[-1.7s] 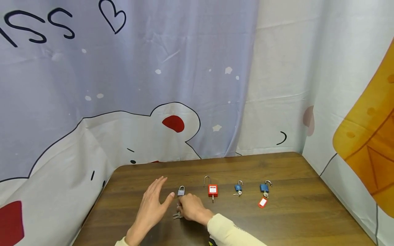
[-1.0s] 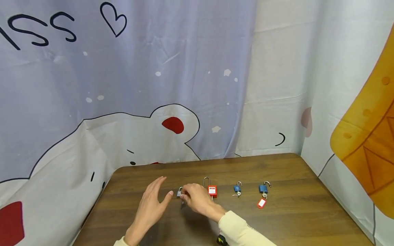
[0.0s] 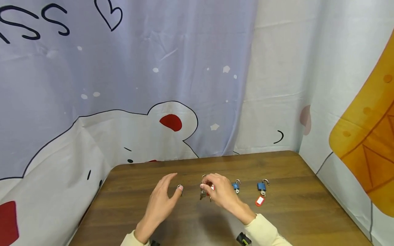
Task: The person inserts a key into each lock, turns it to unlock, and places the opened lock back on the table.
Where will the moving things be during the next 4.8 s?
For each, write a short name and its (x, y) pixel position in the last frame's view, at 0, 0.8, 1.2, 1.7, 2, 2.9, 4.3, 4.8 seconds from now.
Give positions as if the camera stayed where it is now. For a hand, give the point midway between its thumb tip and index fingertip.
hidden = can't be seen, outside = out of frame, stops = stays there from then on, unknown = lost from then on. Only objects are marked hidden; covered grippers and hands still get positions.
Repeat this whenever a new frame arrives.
bunch of silver keys: (203, 193) (212, 186) (214, 186) (214, 186) (214, 184) (213, 179) (231, 187) (236, 193)
left hand: (179, 178) (203, 178) (211, 180) (212, 181) (212, 180) (210, 177) (185, 173) (181, 182)
right hand: (200, 184) (210, 176) (211, 176) (211, 178) (212, 174) (215, 176) (230, 183) (236, 189)

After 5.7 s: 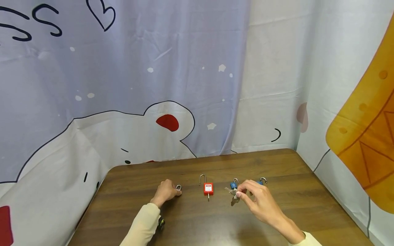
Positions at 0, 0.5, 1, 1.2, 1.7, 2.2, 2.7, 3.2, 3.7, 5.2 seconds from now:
silver padlock: (178, 189) (178, 190) (177, 191) (176, 190) (179, 187) (183, 176) (189, 171) (194, 171) (196, 172) (207, 183)
bunch of silver keys: (234, 196) (233, 198) (233, 198) (234, 198) (233, 190) (231, 187) (229, 186) (221, 187) (217, 190) (216, 195)
left hand: (176, 191) (177, 190) (176, 192) (175, 191) (178, 183) (183, 173) (191, 167) (195, 168) (197, 170) (206, 177)
right hand: (234, 192) (231, 194) (232, 194) (233, 193) (233, 187) (232, 183) (228, 181) (221, 183) (216, 185) (215, 185)

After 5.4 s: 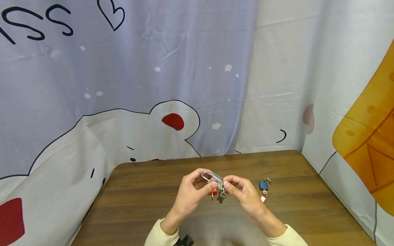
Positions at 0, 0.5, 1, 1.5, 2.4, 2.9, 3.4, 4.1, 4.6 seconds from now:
silver padlock: (215, 180) (215, 180) (215, 181) (215, 186) (217, 190) (218, 190) (214, 190) (198, 187) (195, 189)
bunch of silver keys: (221, 193) (221, 202) (216, 198) (213, 203) (214, 207) (211, 209) (206, 207) (196, 203) (193, 198)
left hand: (213, 178) (216, 181) (215, 183) (215, 187) (216, 190) (217, 191) (212, 189) (196, 187) (192, 188)
right hand: (220, 183) (215, 187) (226, 174) (218, 176) (216, 181) (221, 182) (228, 180) (228, 183) (227, 195)

